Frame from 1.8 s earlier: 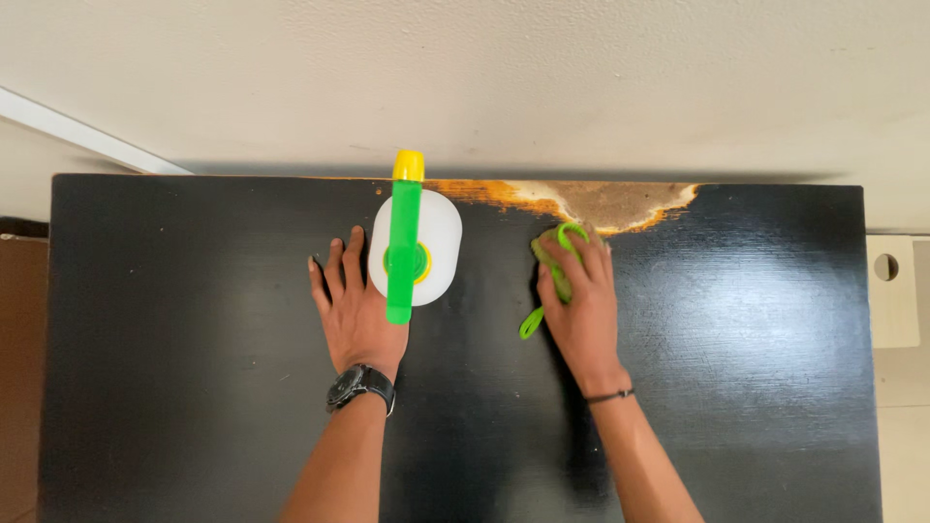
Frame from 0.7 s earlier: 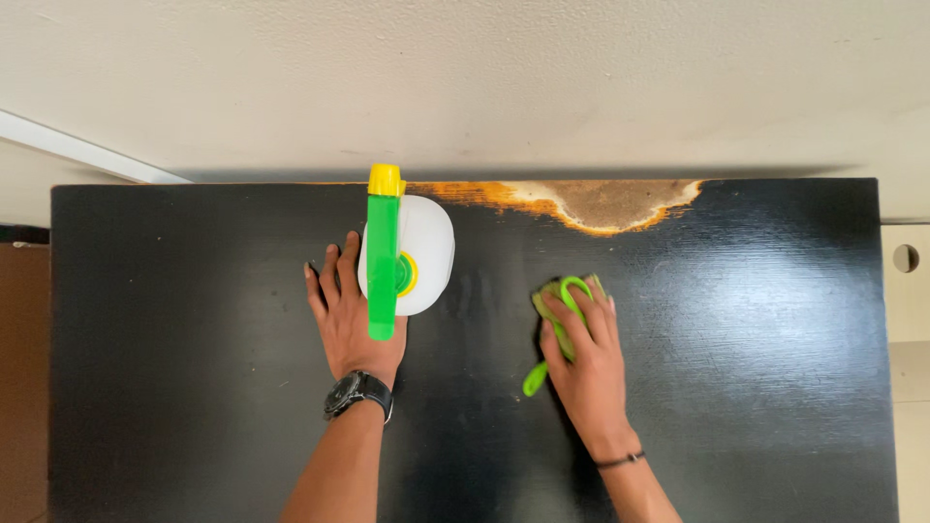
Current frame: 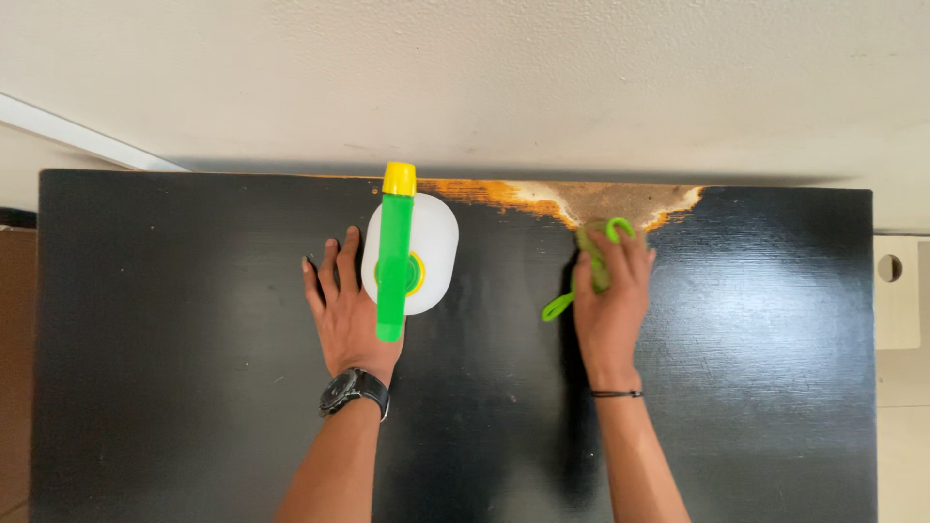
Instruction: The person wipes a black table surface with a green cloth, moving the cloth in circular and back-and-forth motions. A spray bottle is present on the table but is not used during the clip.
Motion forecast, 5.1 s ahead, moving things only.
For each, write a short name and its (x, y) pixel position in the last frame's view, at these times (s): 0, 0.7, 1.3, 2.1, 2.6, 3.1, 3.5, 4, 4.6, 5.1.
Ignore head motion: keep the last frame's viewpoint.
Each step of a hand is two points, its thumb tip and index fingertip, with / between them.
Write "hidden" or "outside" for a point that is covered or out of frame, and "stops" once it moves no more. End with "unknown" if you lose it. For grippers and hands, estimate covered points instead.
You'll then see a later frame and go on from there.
green cleaning cloth: (603, 253) (639, 314) (566, 319) (577, 268) (631, 333) (580, 265) (607, 357) (612, 257) (622, 335) (584, 257)
left hand: (391, 286)/(379, 241) (397, 291)/(381, 244) (400, 284)/(377, 241) (399, 292)/(387, 247) (406, 294)/(382, 243) (410, 293)/(387, 248) (405, 300)/(394, 244) (407, 287)/(377, 236) stops
right hand: (586, 258)/(592, 234) (624, 318)/(632, 294) (546, 336)/(547, 310) (559, 280)/(562, 255) (617, 348)/(621, 321) (560, 277)/(562, 249) (590, 368)/(596, 343) (594, 267)/(597, 243) (609, 354)/(607, 326) (566, 278)/(562, 246)

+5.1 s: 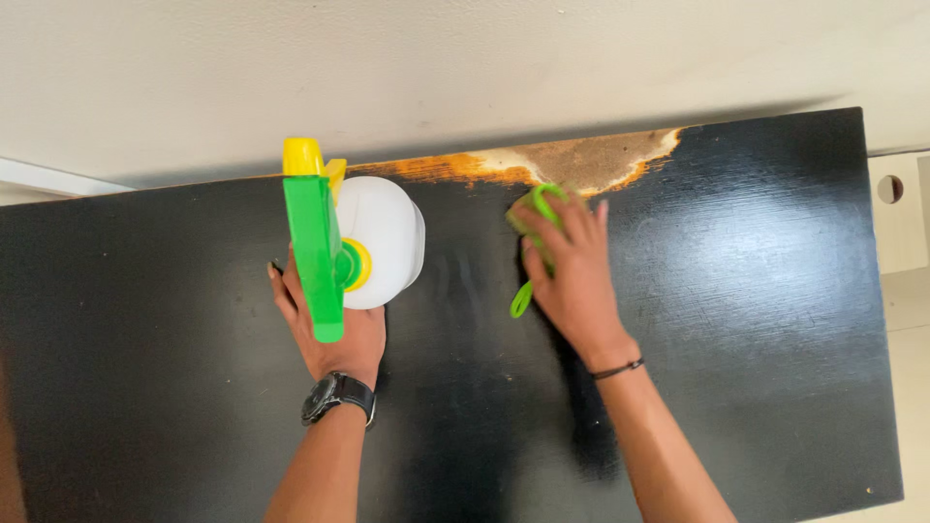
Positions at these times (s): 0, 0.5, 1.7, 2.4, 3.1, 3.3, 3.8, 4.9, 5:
green cleaning cloth: (543, 219) (589, 302) (597, 241) (538, 344) (522, 290) (520, 375) (621, 377) (623, 358) (596, 340)
left hand: (371, 276)/(329, 239) (361, 273)/(322, 234) (365, 284)/(345, 231) (356, 284)/(337, 232) (336, 279)/(317, 232) (336, 285)/(313, 240) (379, 457)/(361, 411) (387, 465)/(368, 419) (388, 467)/(369, 418)
right hand: (529, 244)/(519, 211) (580, 330)/(568, 293) (588, 261)/(586, 224) (530, 378)/(517, 344) (512, 314)/(501, 284) (512, 400)/(499, 370) (611, 395)/(605, 365) (612, 370)/(610, 343) (587, 353)/(582, 324)

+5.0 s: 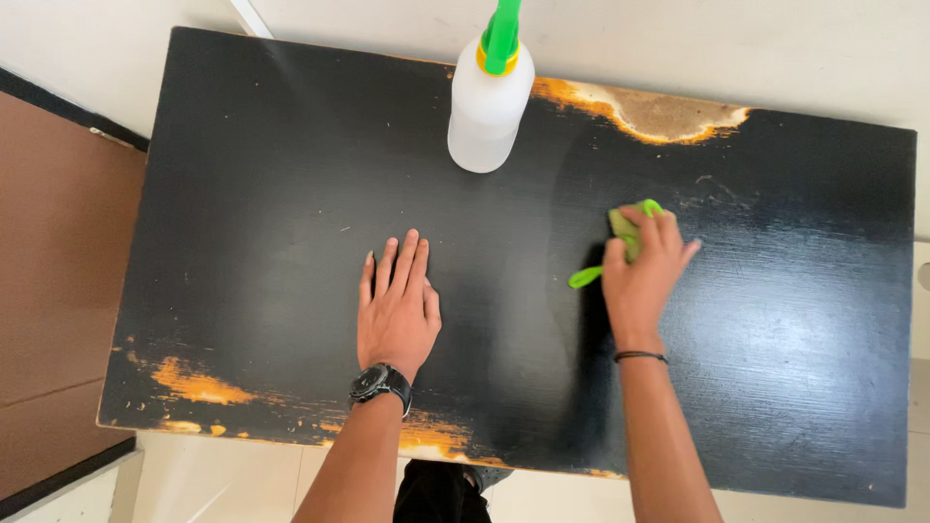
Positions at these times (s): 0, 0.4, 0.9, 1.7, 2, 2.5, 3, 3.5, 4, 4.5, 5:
green cleaning cloth: (632, 231) (575, 317) (676, 267) (658, 323) (663, 254) (581, 320) (656, 261) (579, 308) (656, 272) (578, 304) (676, 314)
right hand: (621, 243)/(623, 215) (563, 344)/(563, 310) (668, 275)/(667, 249) (653, 338)/(646, 309) (658, 270)/(654, 241) (571, 346)/(562, 312) (651, 278)/(646, 245) (572, 333)/(561, 301) (649, 290)/(645, 260) (566, 328)/(557, 297) (667, 334)/(664, 304)

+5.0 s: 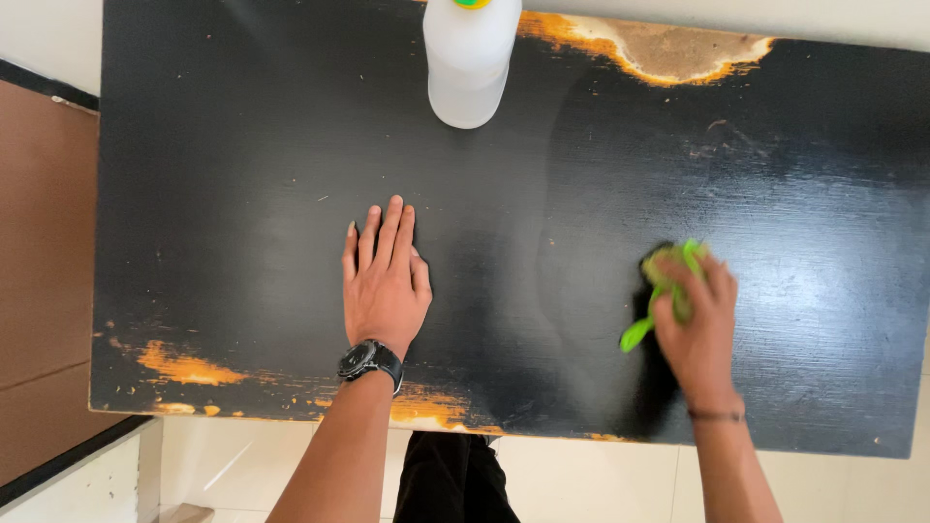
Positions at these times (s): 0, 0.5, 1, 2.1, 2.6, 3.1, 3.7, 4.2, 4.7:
green cleaning cloth: (673, 276) (568, 259) (650, 373) (642, 409) (583, 298) (607, 425) (587, 285) (620, 399) (589, 274)
right hand: (662, 297)/(660, 265) (554, 286)/(552, 251) (640, 394)/(638, 368) (633, 432)/(627, 405) (563, 316)/(570, 285) (593, 450)/(595, 421) (563, 301)/(583, 272) (615, 427)/(612, 390) (573, 294)/(581, 263)

